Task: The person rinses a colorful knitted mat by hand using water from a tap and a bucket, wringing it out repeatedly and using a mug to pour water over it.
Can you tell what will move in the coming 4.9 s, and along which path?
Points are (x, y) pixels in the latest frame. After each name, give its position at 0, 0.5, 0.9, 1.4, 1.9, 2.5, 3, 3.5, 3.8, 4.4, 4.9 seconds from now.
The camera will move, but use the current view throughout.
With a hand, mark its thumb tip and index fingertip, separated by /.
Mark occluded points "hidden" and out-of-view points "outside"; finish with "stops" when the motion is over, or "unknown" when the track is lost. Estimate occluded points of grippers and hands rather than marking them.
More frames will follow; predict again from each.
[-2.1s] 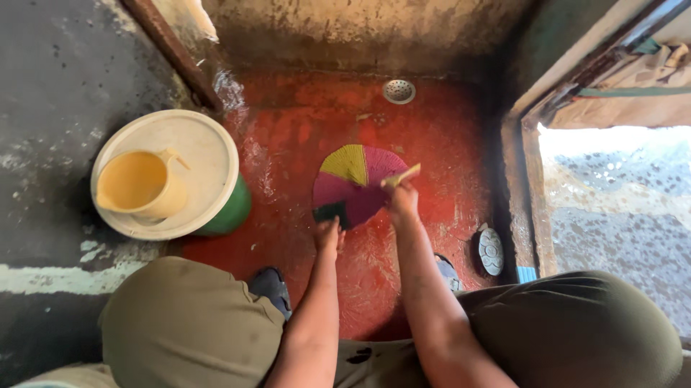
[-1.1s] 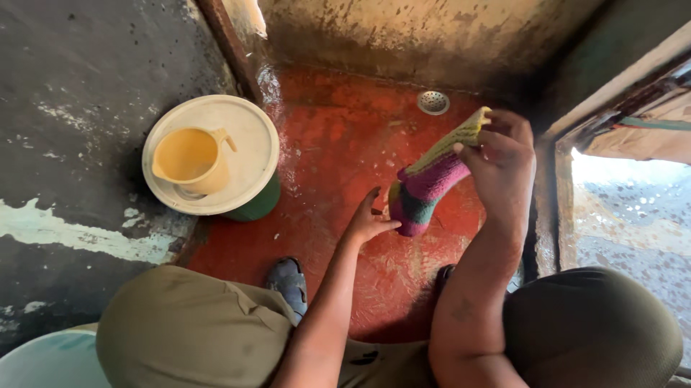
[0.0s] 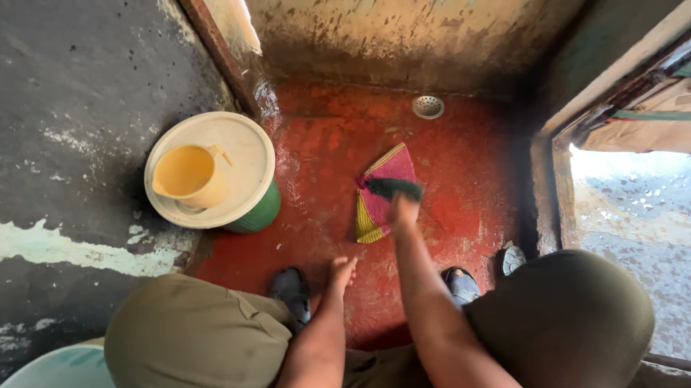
pink, yellow and green knitted mat: (387, 192) (387, 192) (386, 192) (395, 177) (569, 188) (381, 201) (378, 203) (398, 157) (457, 175) (516, 119) (376, 184)
left hand: (361, 249)/(355, 256) (365, 228)/(356, 231) (366, 222)/(371, 233) (406, 192)/(399, 195) (447, 218)/(441, 213) (389, 263)/(384, 273) (371, 245)/(371, 252) (399, 181)/(382, 164) (453, 194)/(435, 165) (428, 242)/(428, 229) (386, 255)/(381, 265)
right hand: (398, 189)/(398, 195) (392, 228)/(391, 229) (391, 241)/(383, 246) (410, 181)/(403, 181) (534, 158)/(573, 151) (376, 249)/(375, 243) (388, 230)/(390, 238) (413, 157)/(413, 149) (496, 161)/(495, 154) (430, 156)/(440, 136) (392, 220)/(394, 221)

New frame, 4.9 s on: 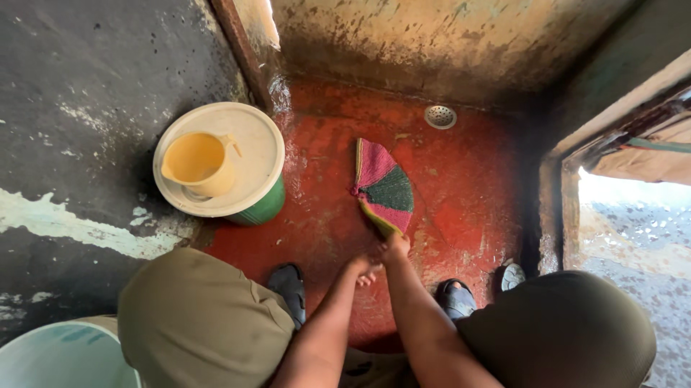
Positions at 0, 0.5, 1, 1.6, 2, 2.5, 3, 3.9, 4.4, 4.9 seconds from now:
pink, yellow and green knitted mat: (383, 189) (386, 191) (412, 175) (556, 144) (364, 187) (366, 194) (370, 197) (410, 181) (574, 182) (358, 188)
left hand: (387, 261)/(381, 270) (373, 244)/(369, 251) (430, 204)/(408, 172) (458, 192)/(430, 165) (389, 208)/(386, 215) (393, 210)/(390, 212) (375, 226)/(365, 229) (454, 207)/(436, 174) (454, 199)/(444, 179) (363, 225)/(368, 238)
right hand: (396, 227)/(398, 227) (382, 220)/(375, 216) (440, 178)/(429, 167) (469, 152)/(480, 141) (377, 225)/(382, 214) (374, 231)/(380, 221) (376, 236)/(372, 236) (446, 179)/(432, 174) (517, 169)/(539, 156) (359, 233)/(364, 231)

